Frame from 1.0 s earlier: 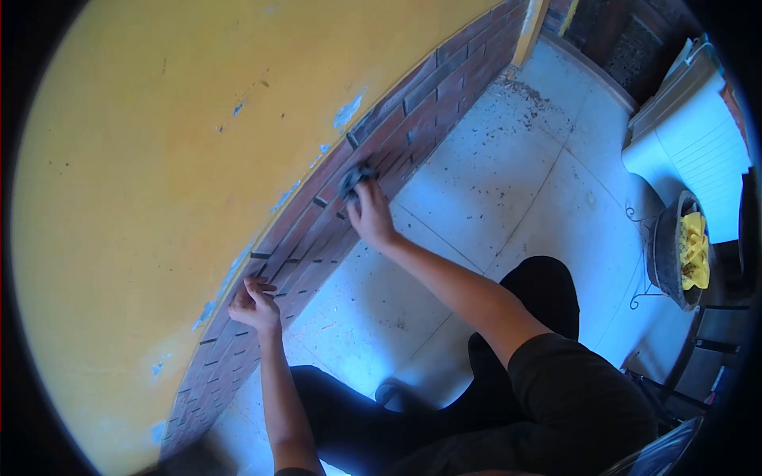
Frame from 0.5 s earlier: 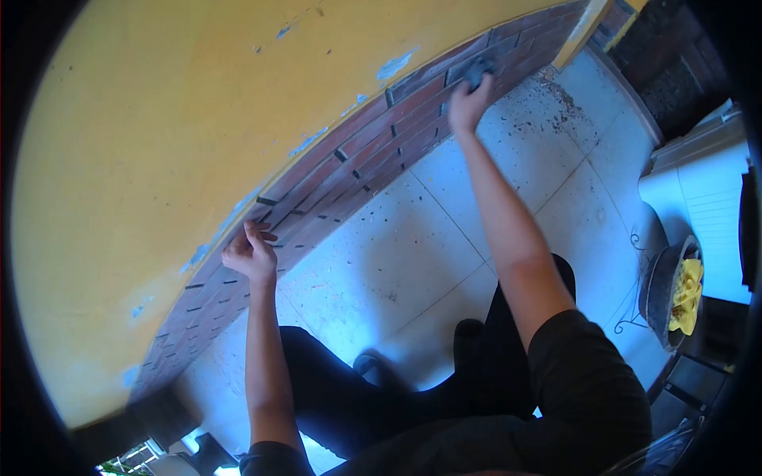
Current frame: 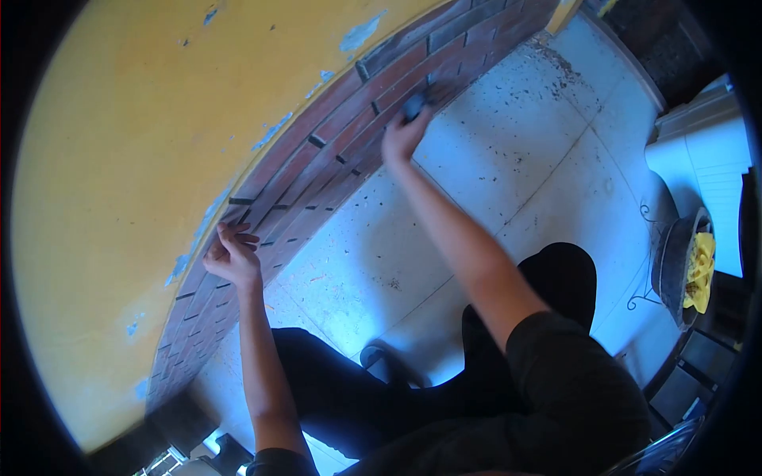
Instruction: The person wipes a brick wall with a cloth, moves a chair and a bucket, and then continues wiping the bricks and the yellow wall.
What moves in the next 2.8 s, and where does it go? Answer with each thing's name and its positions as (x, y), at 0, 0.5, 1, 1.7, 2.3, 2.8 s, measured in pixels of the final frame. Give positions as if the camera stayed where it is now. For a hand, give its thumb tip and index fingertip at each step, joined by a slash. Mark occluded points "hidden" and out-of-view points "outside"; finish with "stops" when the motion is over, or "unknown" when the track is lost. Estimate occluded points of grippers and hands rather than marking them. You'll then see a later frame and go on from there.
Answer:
dark gray cloth: (414, 106) (370, 168) (442, 102) (433, 94) (405, 192) (419, 241)
right hand: (404, 113)/(422, 102) (361, 182)/(374, 159) (432, 100)/(442, 95) (427, 95)/(433, 87) (403, 191)/(403, 181) (436, 233)/(421, 226)

